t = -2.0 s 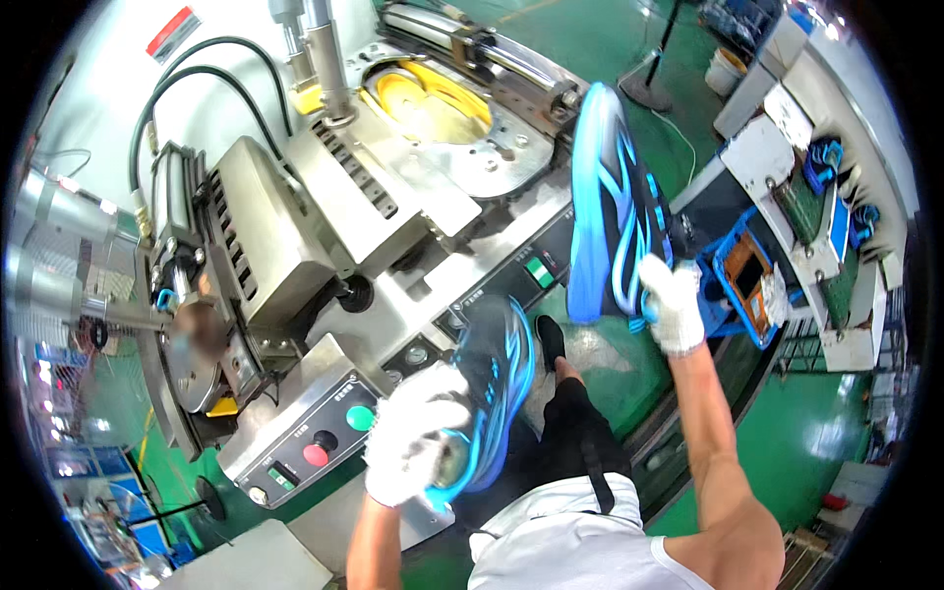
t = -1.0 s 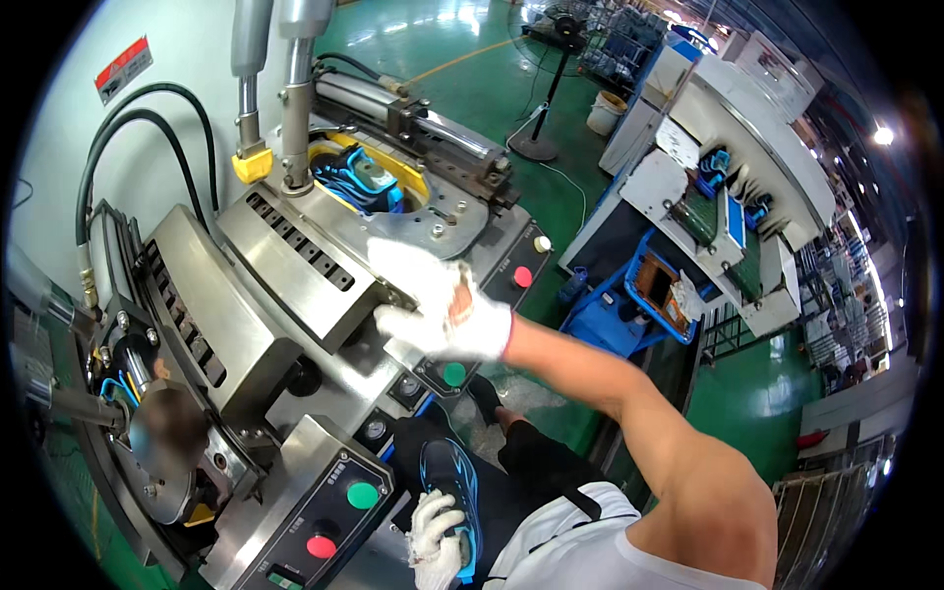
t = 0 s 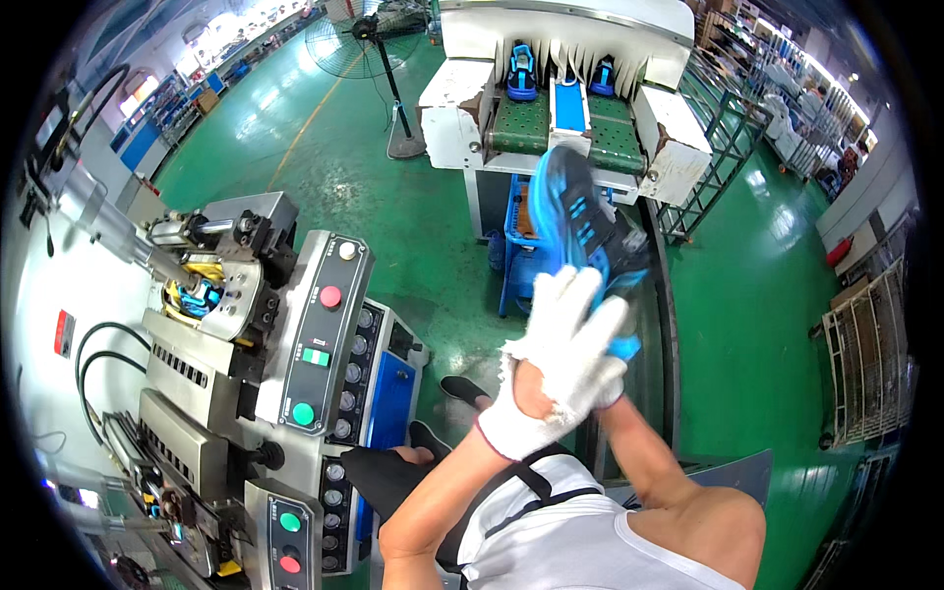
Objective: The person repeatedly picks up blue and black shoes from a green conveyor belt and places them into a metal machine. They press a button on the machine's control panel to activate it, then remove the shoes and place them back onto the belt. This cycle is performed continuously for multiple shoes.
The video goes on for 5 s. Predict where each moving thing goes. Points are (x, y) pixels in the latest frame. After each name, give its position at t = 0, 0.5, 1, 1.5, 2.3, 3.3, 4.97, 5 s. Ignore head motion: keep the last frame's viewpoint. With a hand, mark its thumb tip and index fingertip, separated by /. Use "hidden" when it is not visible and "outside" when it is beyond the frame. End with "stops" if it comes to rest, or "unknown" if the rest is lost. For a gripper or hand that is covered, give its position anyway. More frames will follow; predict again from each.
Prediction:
blue and black shoe: (587, 236) (612, 118) (458, 236) stops
blue and black shoe: (153, 509) (153, 509) (153, 509) (153, 509) (153, 509) (172, 549) outside outside
blue and black shoe: hidden hidden outside outside (361, 584) (347, 477) (181, 522) (181, 522)
left hand: (599, 367)/(607, 312) (486, 469)/(472, 443) outside outside outside/(337, 585) (181, 561)/(162, 564) outside outside
right hand: (551, 336)/(574, 293) (631, 125)/(646, 131) (536, 284)/(544, 268) (452, 357)/(438, 336) (388, 546)/(390, 544) (401, 479)/(375, 458) (353, 519)/(314, 512) (353, 520)/(313, 512)

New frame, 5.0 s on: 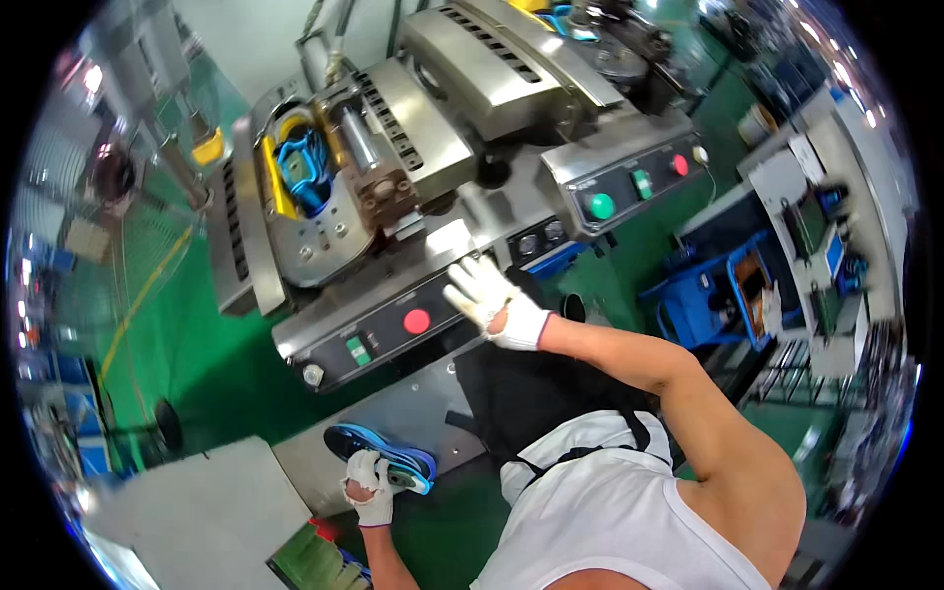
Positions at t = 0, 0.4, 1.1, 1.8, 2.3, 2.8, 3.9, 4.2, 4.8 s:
blue and black shoe: (568, 21) (568, 21) (568, 21) (568, 21) (568, 21) (568, 21) (568, 21) (568, 21) (571, 60)
blue and black shoe: (382, 457) (562, 376) (817, 229) (828, 200) stops
blue and black shoe: hidden hidden hidden hidden outside outside (604, 330) (658, 318) (657, 305)
left hand: (383, 461)/(375, 456) (507, 370)/(507, 363) (681, 372)/(700, 343) (510, 399)/(500, 387) outside outside (615, 273)/(617, 219) (566, 76)/(535, 47) (544, 23)/(534, 13)
right hand: (474, 326)/(450, 285) (559, 442)/(542, 360) (806, 226)/(819, 247) (713, 259)/(718, 253) (604, 274)/(608, 245) (583, 282)/(580, 253) (618, 348)/(613, 316) (675, 349)/(670, 356) (672, 338)/(666, 344)

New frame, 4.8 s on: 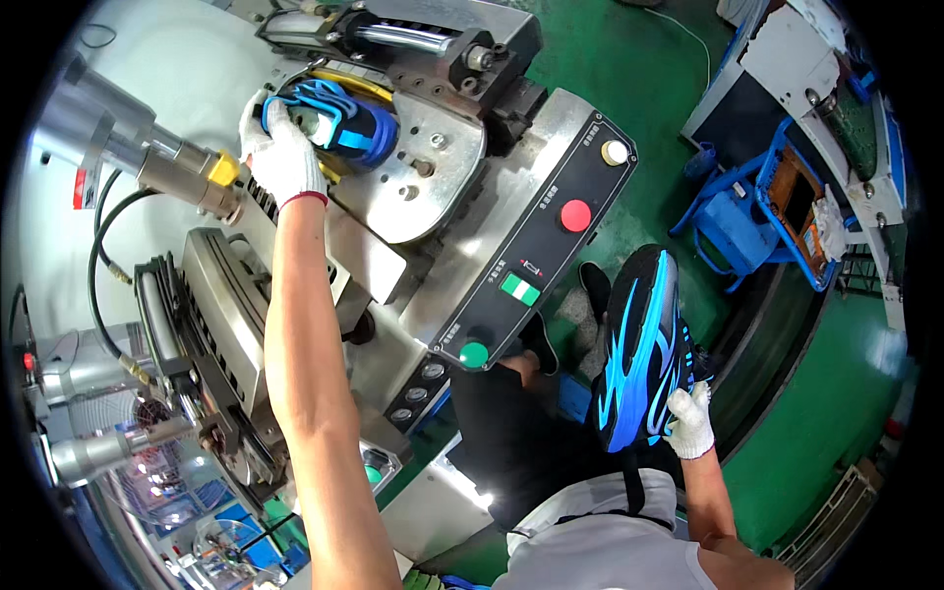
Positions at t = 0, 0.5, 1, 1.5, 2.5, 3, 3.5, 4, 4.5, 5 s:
blue and black shoe: (333, 121) (394, 539) (433, 474) (431, 482) outside hidden hidden outside stops
blue and black shoe: (646, 351) (577, 175) (366, 102) (335, 107) (274, 117) stops
blue and black shoe: hidden hidden hidden hidden hidden hidden hidden outside (473, 586) (477, 555)
left hand: (275, 100)/(265, 91) (468, 484)/(462, 478) (496, 505)/(503, 489) (496, 503)/(500, 490) (545, 466)/(552, 455) (758, 527)/(796, 531) (604, 471)/(606, 448) (447, 534)/(445, 532) (477, 581)/outside (509, 551)/(478, 558)
right hand: (670, 393)/(678, 378) (612, 239)/(617, 199) (326, 93)/(344, 54) (333, 123)/(350, 93) (577, 506)/(599, 426) (867, 371)/(887, 349) (893, 186)/(897, 207) (709, 296)/(721, 265) (645, 315)/(640, 273) (511, 467)/(480, 437)

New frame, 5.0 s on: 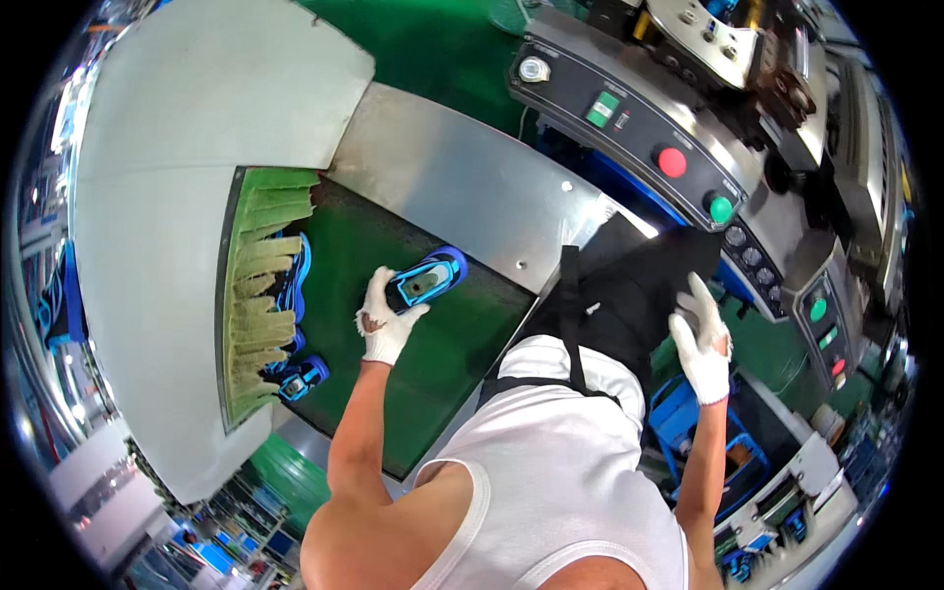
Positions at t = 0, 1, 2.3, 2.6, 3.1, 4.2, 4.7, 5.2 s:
blue and black shoe: outside outside (446, 174) (449, 168) (441, 177) (757, 469) (788, 514) (795, 521)
blue and black shoe: (425, 279) (717, 309) outside outside outside stops
left hand: (422, 307)/(387, 271) outside (436, 207)/(424, 179) (439, 218)/(427, 188) (438, 207)/(420, 175) (757, 455)/(779, 459) (676, 437)/(707, 438) (666, 369)/(681, 351)
right hand: (675, 320)/(695, 280) (683, 365)/(681, 304) outside outside outside (691, 434)/(726, 437) (792, 505)/(776, 513) (783, 473)/(776, 484)

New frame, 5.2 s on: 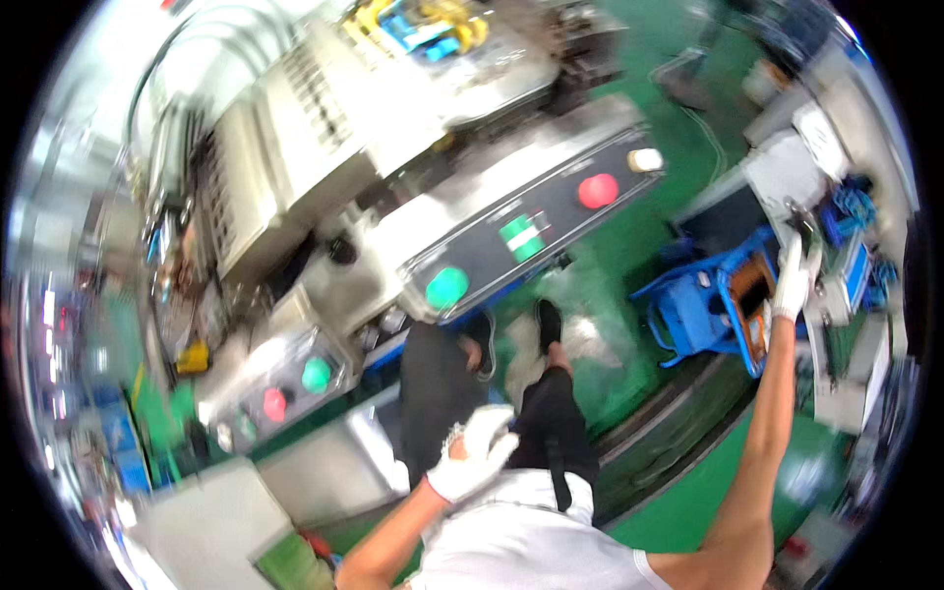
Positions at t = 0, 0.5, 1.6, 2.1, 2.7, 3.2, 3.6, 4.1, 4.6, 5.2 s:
blue and black shoe: (417, 29) (417, 29) (417, 29) (417, 29) (417, 29) (437, 60) (429, 233) (419, 409) (419, 414) (474, 428)
blue and black shoe: hidden (343, 574) (380, 542) (322, 482) (601, 379) (598, 356) (633, 254) (445, 54) (370, 20) (370, 20)
left hand: (509, 440)/(507, 414) (361, 583)/(363, 585) (377, 555)/(374, 558) (359, 498)/(343, 492) (438, 66)/(403, 32) (420, 12)/(417, 3) (395, 257)/(404, 245) (415, 451)/(434, 433) (437, 450)/(443, 433) (473, 410)/(478, 397)
right hand: (795, 242)/(809, 246) (563, 336)/(570, 299) (440, 413)/(426, 373) (362, 497)/(356, 476) (605, 420)/(609, 396) (596, 412)/(608, 400) (640, 312)/(655, 297) (442, 55)/(474, 36) (410, 127)/(437, 73) (495, 456)/(523, 383)

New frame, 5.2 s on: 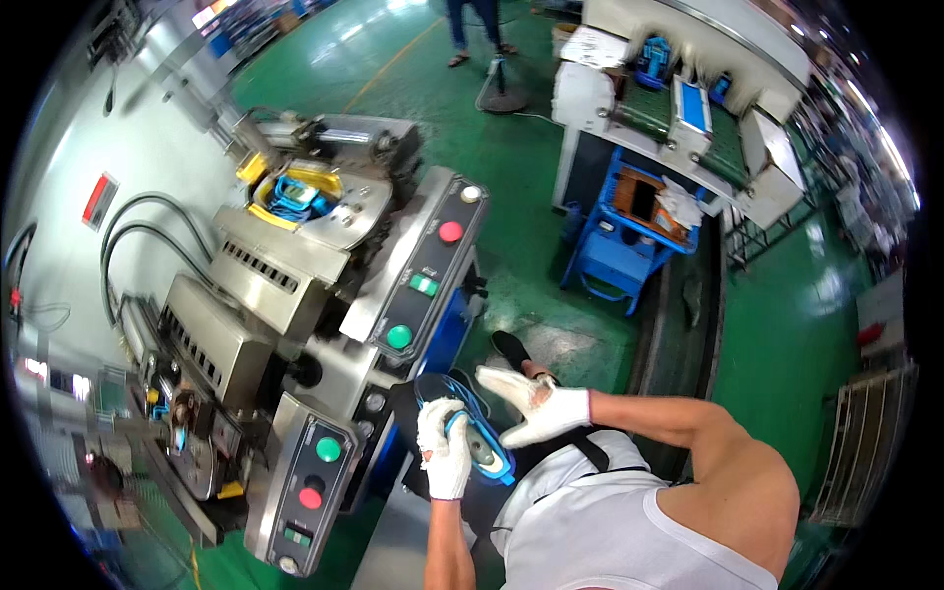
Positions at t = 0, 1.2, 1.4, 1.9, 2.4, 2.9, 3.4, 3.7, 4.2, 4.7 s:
blue and black shoe: (174, 428) (174, 428) (174, 428) (174, 428) (174, 428) (174, 428) (215, 433) (177, 443) outside outside
blue and black shoe: hidden outside outside outside outside (391, 491) (484, 390) (438, 395) (212, 455) (205, 420)
left hand: (463, 420)/(458, 407) (494, 457)/(488, 450) (438, 539)/(437, 539) outside outside (278, 488)/(241, 463) (202, 410)/(181, 410) (170, 453)/(149, 451) outside outside
right hand: (508, 443)/(484, 377) (709, 143)/(723, 143) (625, 244)/(636, 222) (541, 308)/(532, 287) (436, 449)/(412, 430) (423, 488)/(407, 485) (511, 408)/(491, 381) (496, 416)/(466, 376) (248, 438)/(245, 426) (197, 405)/(191, 381)

